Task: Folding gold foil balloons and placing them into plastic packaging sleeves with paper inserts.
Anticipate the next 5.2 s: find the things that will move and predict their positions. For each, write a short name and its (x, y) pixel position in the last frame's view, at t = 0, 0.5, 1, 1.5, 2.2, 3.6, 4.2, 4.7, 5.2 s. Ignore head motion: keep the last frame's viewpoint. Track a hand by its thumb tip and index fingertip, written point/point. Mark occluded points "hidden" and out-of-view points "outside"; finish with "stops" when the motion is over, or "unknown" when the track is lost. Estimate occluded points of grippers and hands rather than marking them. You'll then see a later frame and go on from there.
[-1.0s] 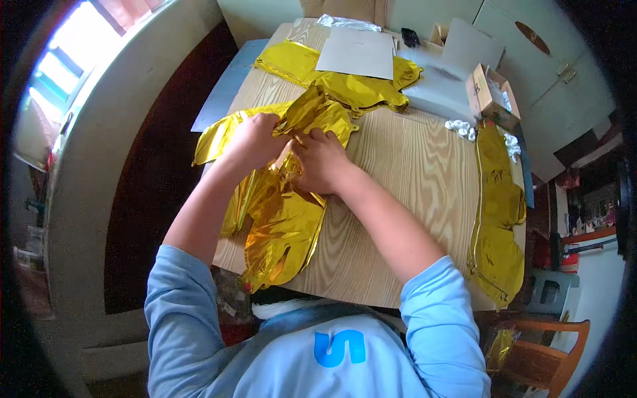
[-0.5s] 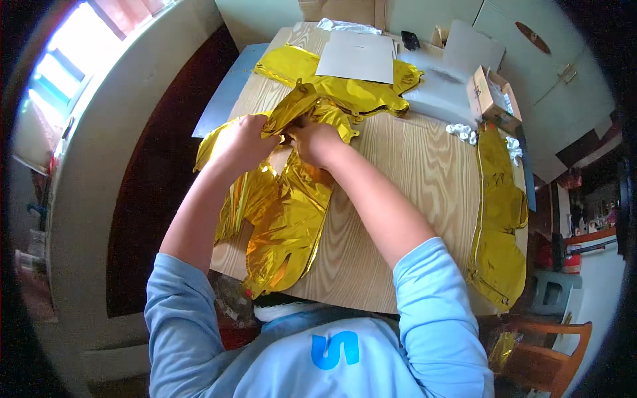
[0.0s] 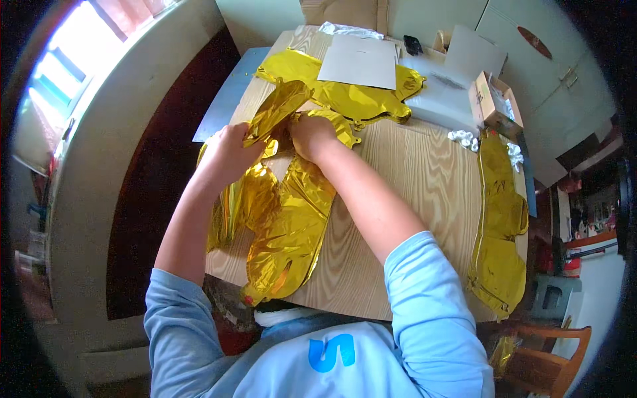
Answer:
gold foil number balloon: (251, 154) (248, 151) (244, 144) (245, 143) (218, 145) (185, 132) (187, 123) (179, 125) (147, 132)
gold foil number balloon with red valve: (301, 207) (302, 207) (300, 207) (298, 206) (294, 207) (284, 205) (280, 210) (284, 210) (288, 209)
left hand: (261, 145)/(250, 142) (254, 143)/(246, 139) (245, 140)/(235, 139) (236, 143)/(231, 140) (209, 142)/(207, 138) (180, 129)/(180, 120) (180, 125)/(180, 116) (173, 133)/(173, 123) (133, 131)/(132, 124)
right hand: (297, 139)/(296, 129) (286, 142)/(281, 138) (277, 144)/(280, 140) (265, 144)/(264, 135) (254, 152)/(249, 129) (234, 157)/(232, 152) (231, 155)/(235, 149) (222, 169)/(226, 144) (223, 176)/(219, 157)

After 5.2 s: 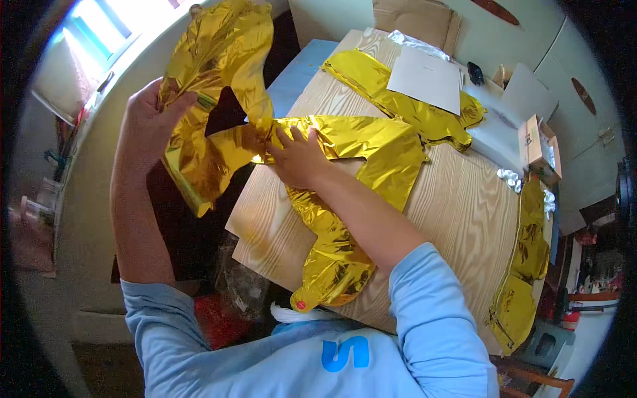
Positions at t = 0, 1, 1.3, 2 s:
gold foil number balloon: (209, 99) (175, 86) (158, 107) (203, 92)
gold foil number balloon with red valve: (333, 211) (327, 207) (322, 203) (338, 209)
left hand: (194, 95)/(192, 88) (167, 68)/(163, 60) (129, 79)/(128, 74) (237, 132)/(233, 110)
right hand: (274, 164)/(272, 144) (254, 153)/(266, 133) (254, 149)/(267, 126) (339, 114)/(314, 124)

